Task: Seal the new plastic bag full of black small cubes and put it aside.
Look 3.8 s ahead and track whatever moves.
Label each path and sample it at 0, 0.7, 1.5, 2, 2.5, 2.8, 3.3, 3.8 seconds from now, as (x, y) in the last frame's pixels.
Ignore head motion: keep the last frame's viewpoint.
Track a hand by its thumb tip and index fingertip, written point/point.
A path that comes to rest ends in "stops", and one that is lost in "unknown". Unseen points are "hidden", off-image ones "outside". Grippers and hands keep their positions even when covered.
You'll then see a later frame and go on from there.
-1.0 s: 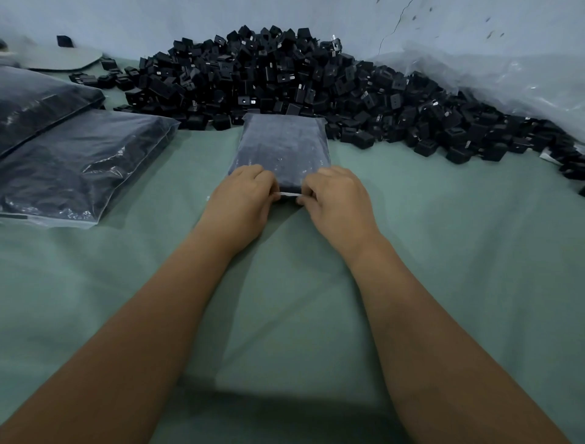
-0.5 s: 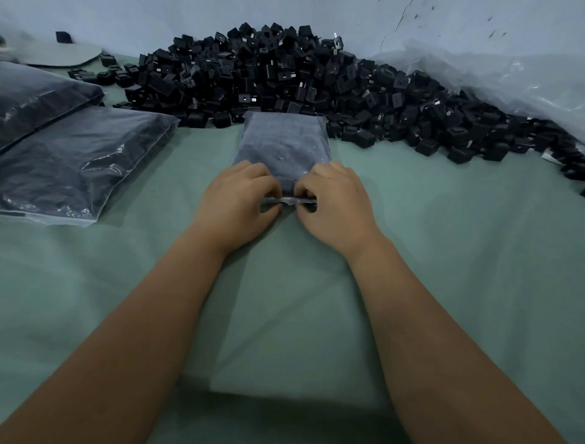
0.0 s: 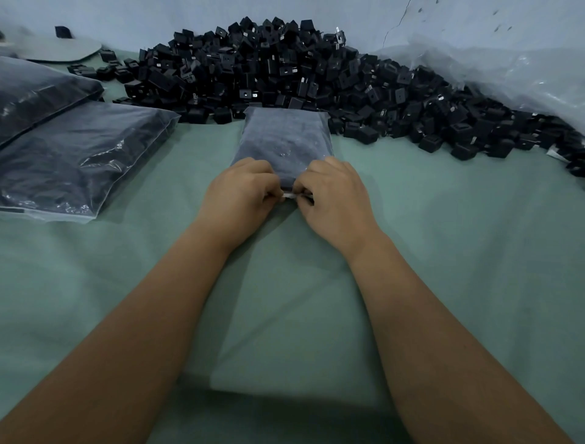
left hand: (275, 196)/(271, 199) (280, 193)/(273, 193) (280, 196)/(277, 193) (276, 189)/(268, 191) (268, 192)/(265, 191) (270, 192)/(266, 194) (274, 193)/(270, 188) (270, 186)/(266, 183)

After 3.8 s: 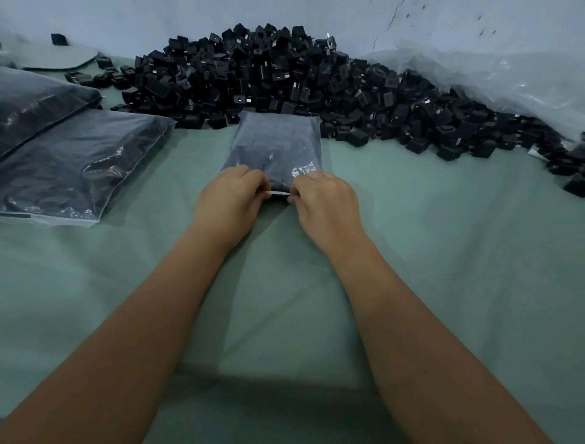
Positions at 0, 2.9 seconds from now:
clear plastic zip bag with dark contents: (276, 154) outside
left hand: (264, 188)/(260, 185) outside
right hand: (295, 191)/(300, 194) outside

